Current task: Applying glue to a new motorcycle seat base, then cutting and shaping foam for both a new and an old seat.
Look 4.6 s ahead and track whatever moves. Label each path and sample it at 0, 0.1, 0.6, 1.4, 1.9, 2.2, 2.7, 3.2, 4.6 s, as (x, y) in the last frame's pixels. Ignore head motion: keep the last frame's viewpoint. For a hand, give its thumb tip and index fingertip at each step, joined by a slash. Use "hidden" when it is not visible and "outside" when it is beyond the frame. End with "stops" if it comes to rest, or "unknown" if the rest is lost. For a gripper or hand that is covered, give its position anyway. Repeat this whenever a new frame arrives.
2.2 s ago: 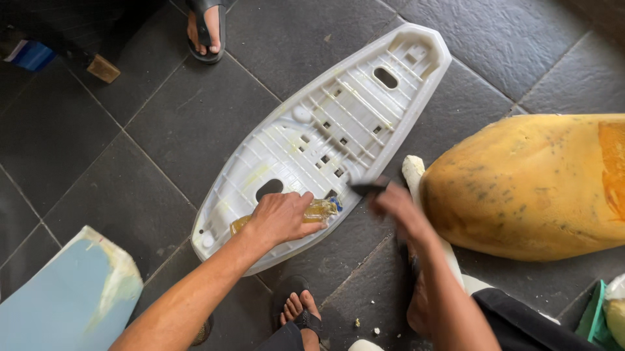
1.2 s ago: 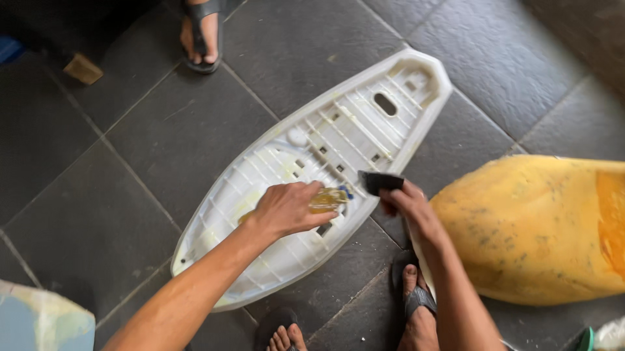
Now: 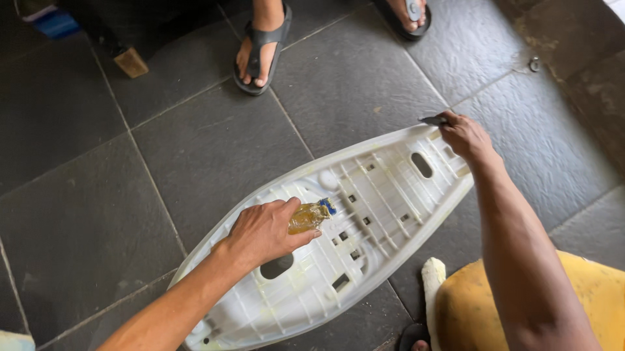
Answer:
bottle of yellow glue with blue cap: (293, 221) (284, 220) (226, 213) (255, 227) (263, 233) (275, 238) (273, 239) (302, 247) (311, 260)
black glue spreader: (434, 121) (399, 127) (289, 185) (392, 130) (374, 178) (426, 174) (487, 142) (367, 229) (533, 173)
left hand: (315, 242)/(295, 226) (304, 239)/(285, 224) (253, 226)/(233, 213) (282, 241)/(259, 219) (292, 249)/(268, 231) (302, 254)/(282, 233) (301, 255)/(283, 224) (327, 267)/(303, 248) (339, 281)/(316, 253)
right hand: (439, 136)/(436, 130) (417, 138)/(416, 137) (297, 201)/(295, 205) (405, 137)/(405, 131) (389, 187)/(384, 185) (445, 193)/(432, 192) (497, 157)/(498, 163) (390, 239)/(380, 241) (538, 190)/(527, 188)

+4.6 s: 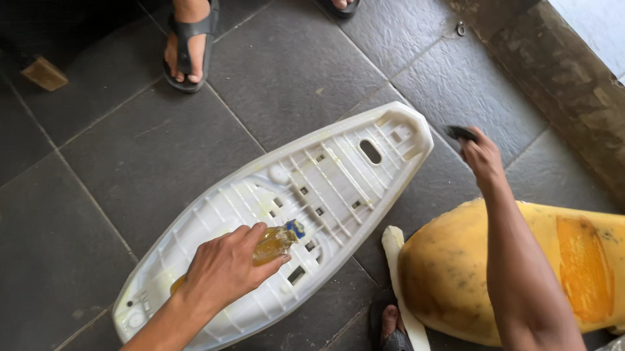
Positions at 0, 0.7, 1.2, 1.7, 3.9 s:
bottle of yellow glue with blue cap: (256, 251) (258, 253) (247, 252) (224, 260) hidden
black glue spreader: (460, 134) (385, 229) (418, 155) (379, 99) hidden
left hand: (286, 266)/(262, 243) (290, 272)/(266, 250) (274, 271)/(254, 252) (260, 271)/(233, 251) outside/(151, 317)
right hand: (466, 149)/(457, 149) (394, 242)/(397, 247) (420, 169)/(422, 175) (394, 106)/(388, 109) outside

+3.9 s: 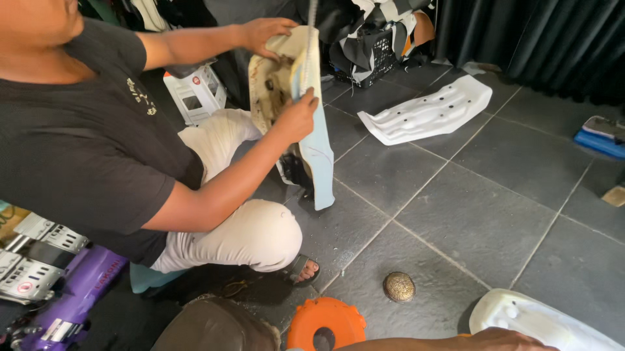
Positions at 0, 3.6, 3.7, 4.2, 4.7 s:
long knife with black handle: (310, 63) (310, 63) (310, 63) (310, 63) (372, 181)
left hand: outside/(543, 341) (368, 228)/(364, 214) (372, 239)/(369, 225) (348, 220)/(342, 197) (381, 186)/(391, 171)
right hand: (355, 321)/(347, 316) outside outside/(587, 349) (515, 310)/(490, 289) (439, 272)/(432, 258)

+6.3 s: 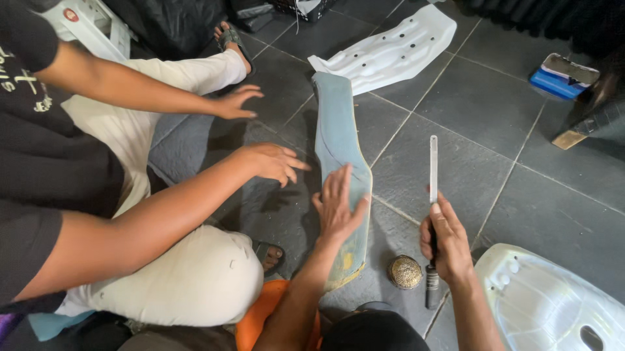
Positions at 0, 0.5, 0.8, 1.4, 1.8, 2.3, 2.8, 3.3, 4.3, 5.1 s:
blue foam motorcycle seat: (342, 175) (344, 177) (349, 179) (349, 173) (353, 174) (356, 174) (358, 170) (363, 172) (364, 168) (367, 168)
long knife with black handle: (433, 222) (413, 232) (399, 206) (396, 193) (392, 187) (399, 205) (401, 217) (403, 219) (409, 242) (421, 248)
left hand: (365, 204)/(350, 172) (373, 194)/(369, 169) (373, 192)/(371, 168) (375, 191)/(371, 166) (378, 191)/(374, 166) (380, 189)/(377, 164) (380, 186)/(379, 162) (383, 184)/(383, 162) (385, 178)/(382, 156) (386, 174)/(381, 152)
right hand: (437, 216)/(431, 197) (406, 216)/(404, 199) (397, 208)/(395, 184) (398, 206)/(391, 181) (394, 207)/(388, 180) (402, 215)/(395, 190) (405, 231)/(396, 205) (405, 230)/(396, 208) (412, 253)/(406, 229) (421, 263)/(424, 268)

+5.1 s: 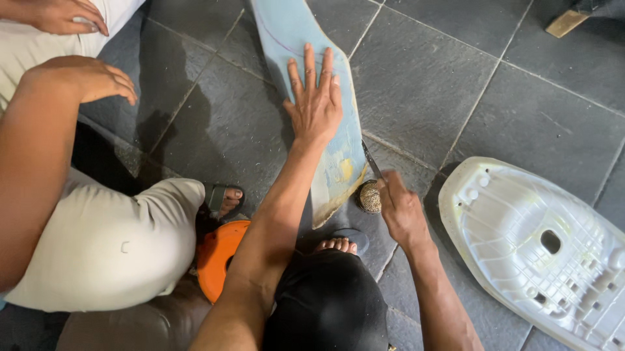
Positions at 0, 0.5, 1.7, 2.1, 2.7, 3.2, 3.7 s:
blue foam motorcycle seat: (315, 80) (326, 77) (334, 78) (336, 79) (340, 79) stops
long knife with black handle: (378, 175) (378, 176) (392, 177) (389, 176) (393, 178) (396, 177) (394, 172)
left hand: (338, 86)/(332, 55) (350, 83)/(345, 53) (347, 77)/(340, 47) (349, 74)/(341, 44) (352, 70)/(345, 42) stops
right hand: (380, 191)/(384, 195) (377, 177)/(377, 185) (391, 186)/(391, 192) (387, 183)/(385, 188) (394, 191)/(384, 194) (397, 187)/(394, 198) (394, 182)/(386, 190)

